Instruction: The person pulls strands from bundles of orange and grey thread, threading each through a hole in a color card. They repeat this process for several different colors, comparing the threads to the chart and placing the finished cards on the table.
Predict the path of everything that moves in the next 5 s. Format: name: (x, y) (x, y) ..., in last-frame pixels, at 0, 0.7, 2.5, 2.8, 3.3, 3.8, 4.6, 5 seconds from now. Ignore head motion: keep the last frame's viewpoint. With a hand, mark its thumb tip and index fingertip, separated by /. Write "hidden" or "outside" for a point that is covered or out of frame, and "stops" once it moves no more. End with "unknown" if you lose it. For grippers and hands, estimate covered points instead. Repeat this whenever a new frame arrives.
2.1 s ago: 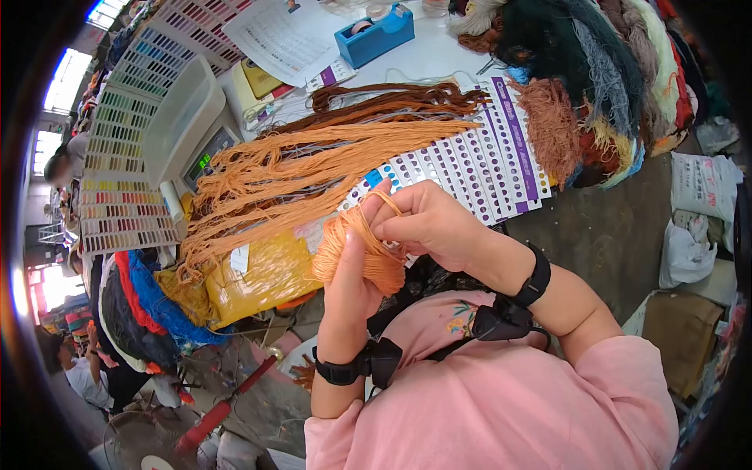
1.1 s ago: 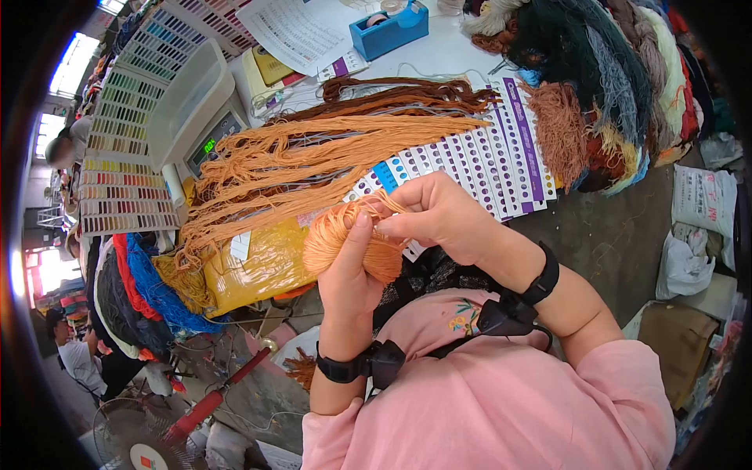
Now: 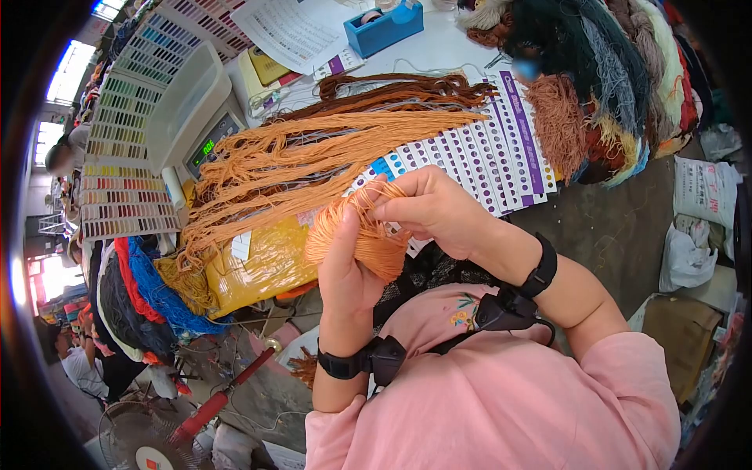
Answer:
orange thread skein: (356, 236) (357, 236) (413, 163) (481, 133) (485, 132) (488, 136) (329, 191) (257, 302)
small bunch of orange strands: (385, 190) (383, 188) (588, 108) (578, 124) (576, 128) (557, 135) (347, 136) (343, 134)
left hand: (344, 207)/(375, 181) (349, 207)/(362, 189) (405, 90)/(409, 87) (508, 115)/(508, 120) (503, 111)/(505, 113) (487, 91)/(495, 92) (245, 110)/(257, 108) (150, 298)/(159, 279)
right hand: (379, 209)/(380, 222) (379, 205)/(373, 217) (542, 84)/(542, 88) (521, 111)/(521, 109) (518, 129)/(514, 106) (516, 122)/(516, 108) (502, 123)/(506, 103) (601, 199)/(581, 196)

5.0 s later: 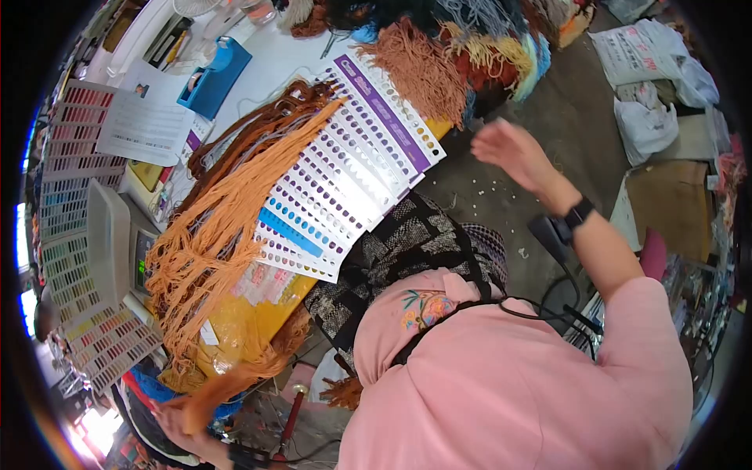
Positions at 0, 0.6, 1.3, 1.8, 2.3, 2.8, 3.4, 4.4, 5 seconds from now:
orange thread skein: (241, 376) (286, 364) (284, 357) (269, 427) (293, 441) (294, 438) outside hidden hidden
left hand: (163, 415)/(161, 398) (244, 368)/(253, 359) (280, 341)/(293, 332) (276, 451)/(304, 435) (296, 442)/(313, 441) (267, 450)/(275, 438) outside (369, 365)/(379, 335) (441, 127)/(433, 96)
right hand: (499, 129)/(475, 136) (475, 257)/(467, 268) (463, 254)/(460, 259) (301, 426)/(255, 417) (293, 436)/(289, 435) (313, 435)/(312, 433) (322, 401)/(305, 404) unknown

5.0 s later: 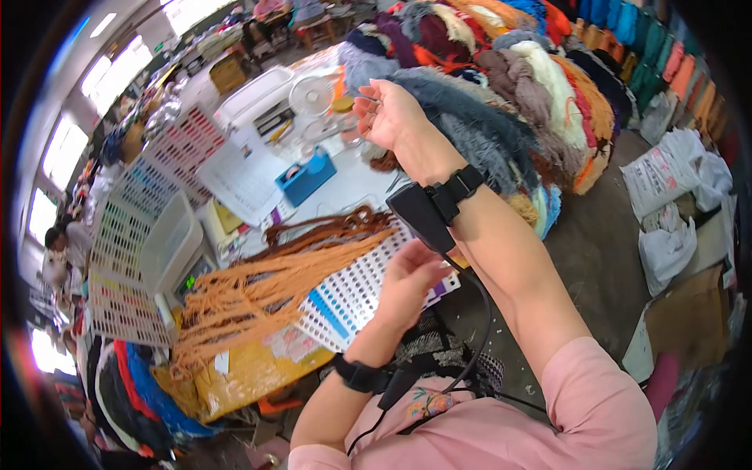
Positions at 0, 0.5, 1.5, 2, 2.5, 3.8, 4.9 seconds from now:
left hand: (440, 258)/(441, 239) (384, 298)/(383, 294) (388, 308)/(394, 297) (291, 330)/(282, 317) (206, 331)/(203, 327) (281, 324)/(280, 328) (280, 333)/(280, 333)
right hand: (373, 81)/(364, 90) (312, 175)/(312, 177) (277, 239)/(277, 234) (312, 311)/(309, 309) (316, 314)/(307, 312) (313, 312)/(302, 307) (385, 89)/(390, 81)

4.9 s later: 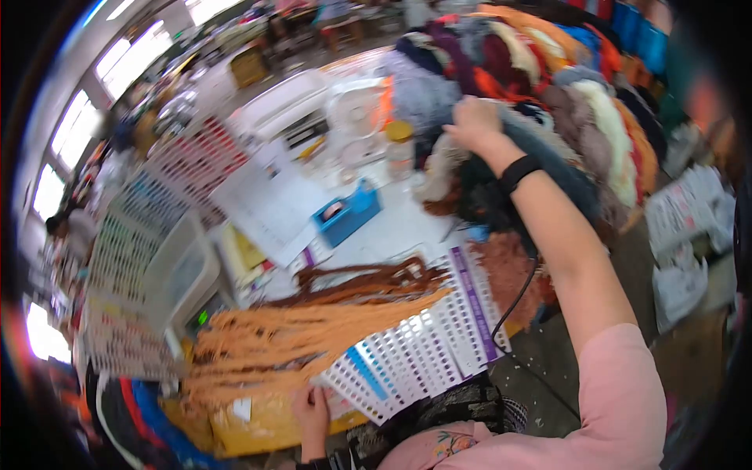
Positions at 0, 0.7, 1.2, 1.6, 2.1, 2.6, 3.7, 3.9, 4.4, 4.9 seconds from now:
dark grey thread skein: (541, 147) (419, 180) (247, 454) (280, 455) outside (264, 456) outside outside (321, 435) (290, 450)
grey thread strand: hidden hidden hidden hidden hidden hidden hidden hidden (294, 433) (377, 314)
left hand: (317, 392)/(315, 391) outside outside/(209, 459) outside/(265, 463) outside/(207, 459) outside/(242, 465) unknown

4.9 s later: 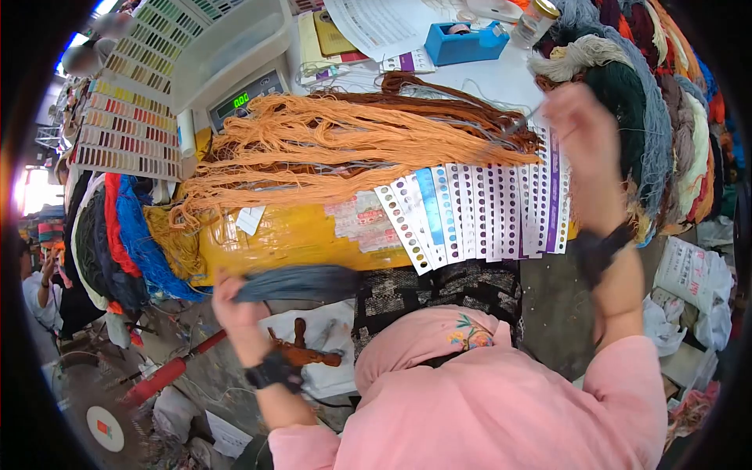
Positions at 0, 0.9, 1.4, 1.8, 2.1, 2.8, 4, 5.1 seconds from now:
dark grey thread skein: (294, 284) (348, 217) (337, 225) (267, 271) (354, 247) (345, 260) (269, 300) (363, 210)
grey thread strand: (511, 132) (431, 148) (431, 156) (283, 202) stops
grey thread strand: hidden hidden hidden hidden hidden (362, 234) hidden (453, 156)
left hand: (222, 274)/(220, 280) (378, 191)/(381, 192) (349, 198)/(348, 199) (249, 235)/(265, 230) (334, 212)/(377, 208) (365, 239)/(372, 232) (221, 283)/(226, 278) (392, 187)/(396, 193)
right hand: (588, 101)/(580, 105) (389, 215)/(385, 190) (390, 203)/(388, 186) (382, 211)/(382, 191) (369, 240)/(366, 243) (386, 236)/(381, 241) (639, 97)/(635, 97) (404, 208)/(405, 188)

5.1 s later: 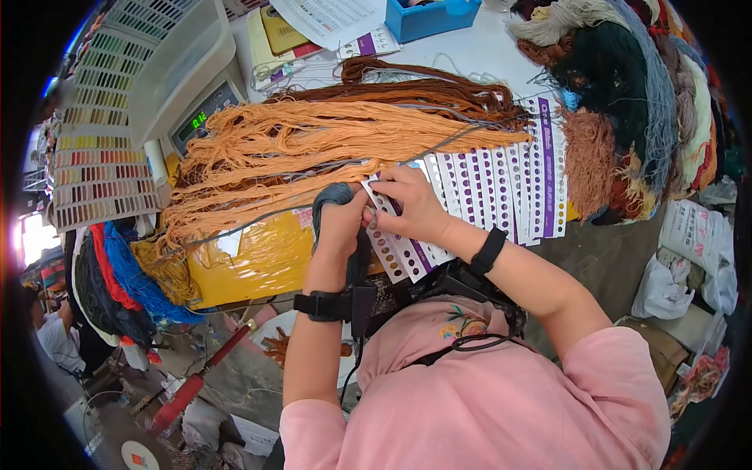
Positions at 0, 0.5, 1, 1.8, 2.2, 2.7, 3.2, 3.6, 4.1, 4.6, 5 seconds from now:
dark grey thread skein: (337, 220) (348, 229) (253, 297) (344, 291) (336, 292) (335, 291) (337, 296) (271, 310) (351, 217) (346, 228) (299, 257)
grey thread strand: (429, 147) (433, 151) (264, 223) stops
grey thread strand: hidden hidden hidden hidden (367, 273) (346, 264) (378, 275) (419, 193) (452, 127) (451, 141) (342, 195)
left hand: (365, 190)/(370, 196) (371, 200)/(373, 194) (234, 265)/(248, 254) (310, 253)/(366, 238) (351, 273)/(364, 256) (356, 272)/(360, 262) (322, 273)/(329, 266) (225, 296)/(231, 282) (391, 194)/(390, 202) (358, 185)/(366, 182) (281, 203)/(283, 207)
right hand: (380, 214)/(378, 192) (384, 199)/(378, 187) (374, 210)/(372, 188) (368, 280)/(365, 282) (381, 270)/(378, 273) (376, 278)/(377, 284) (408, 250)/(404, 252) (622, 63)/(613, 62) (415, 184)/(415, 175) (404, 198)/(402, 187) (404, 196)/(399, 176)

